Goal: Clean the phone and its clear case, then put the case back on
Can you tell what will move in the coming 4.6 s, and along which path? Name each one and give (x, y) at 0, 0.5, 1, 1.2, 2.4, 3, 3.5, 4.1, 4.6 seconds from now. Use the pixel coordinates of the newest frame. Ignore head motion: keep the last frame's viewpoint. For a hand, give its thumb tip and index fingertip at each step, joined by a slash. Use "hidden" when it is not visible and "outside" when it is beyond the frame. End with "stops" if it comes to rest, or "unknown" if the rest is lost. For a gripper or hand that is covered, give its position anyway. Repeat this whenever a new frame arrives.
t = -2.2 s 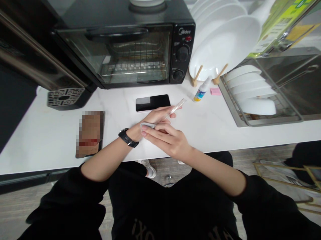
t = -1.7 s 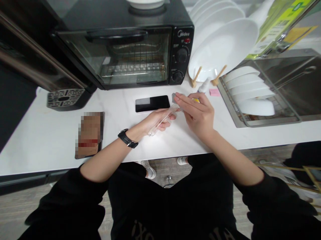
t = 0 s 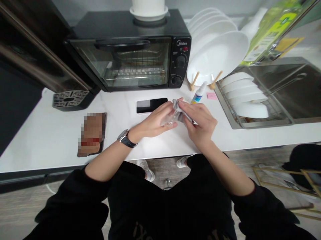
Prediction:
small gray cleaning cloth: (179, 111) (173, 118) (168, 121) (172, 117) (179, 112) (166, 121) (166, 120) (178, 113) (169, 120)
left hand: (178, 128)/(186, 105) (178, 127)/(187, 103) (178, 126)/(187, 106) (177, 127)/(186, 108) (175, 129)/(185, 112) (179, 126)/(187, 107) (178, 125)/(188, 110) (176, 128)/(184, 112) (177, 127)/(185, 109)
right hand: (187, 113)/(179, 103) (175, 126)/(170, 119) (175, 130)/(168, 124) (180, 121)/(173, 114) (183, 116)/(180, 109) (168, 132)/(161, 127) (176, 129)/(160, 128) (183, 114)/(180, 107) (175, 124)/(170, 117)

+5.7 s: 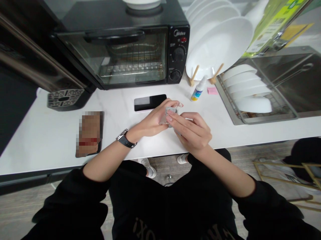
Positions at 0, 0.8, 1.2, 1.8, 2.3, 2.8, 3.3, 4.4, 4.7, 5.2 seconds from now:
small gray cleaning cloth: (171, 115) (169, 116) (175, 113) (172, 115) (174, 113) (179, 111) (170, 117) (173, 114) (169, 117) (178, 110)
right hand: (174, 123)/(168, 117) (173, 123)/(166, 115) (180, 115)/(173, 108) (177, 120)/(171, 112) (179, 117)/(175, 109) (185, 110)/(179, 100) (175, 123)/(167, 114) (179, 117)/(171, 108) (174, 126)/(167, 116) (186, 111)/(177, 101)

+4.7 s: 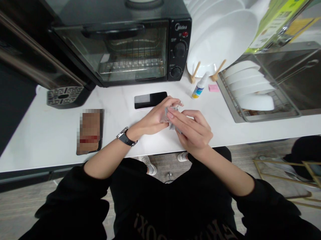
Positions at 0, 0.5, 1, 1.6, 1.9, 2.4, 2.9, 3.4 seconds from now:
clear phone case: (171, 113) (171, 113) (171, 113) (162, 118) (161, 121) (162, 116) (161, 119) (160, 116)
small gray cleaning cloth: (170, 115) (179, 108) (171, 114) (188, 103) (172, 107) (150, 126) (168, 108) (147, 128)
left hand: (175, 124)/(184, 105) (175, 127)/(182, 106) (176, 124)/(185, 104) (174, 98)/(173, 113) (174, 103)/(171, 113) (174, 99)/(175, 106) (171, 104)/(170, 110) (173, 96)/(173, 103)
right hand: (175, 123)/(168, 114) (187, 108)/(178, 98) (175, 122)/(165, 112) (189, 103)/(183, 94) (178, 113)/(164, 105) (156, 134)/(147, 132) (173, 115)/(164, 106) (152, 140)/(139, 136)

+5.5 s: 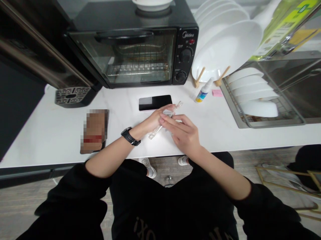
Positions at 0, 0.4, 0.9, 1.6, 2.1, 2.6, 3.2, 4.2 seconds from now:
small gray cleaning cloth: (166, 115) (153, 129) (179, 107) (154, 128) (175, 112) (166, 116) (156, 126) (152, 128)
right hand: (171, 126)/(159, 117) (157, 140)/(145, 136) (189, 108)/(175, 100) (156, 140)/(146, 134) (183, 115)/(172, 107) (170, 127)/(161, 118) (162, 135)/(150, 129) (154, 141)/(143, 136)

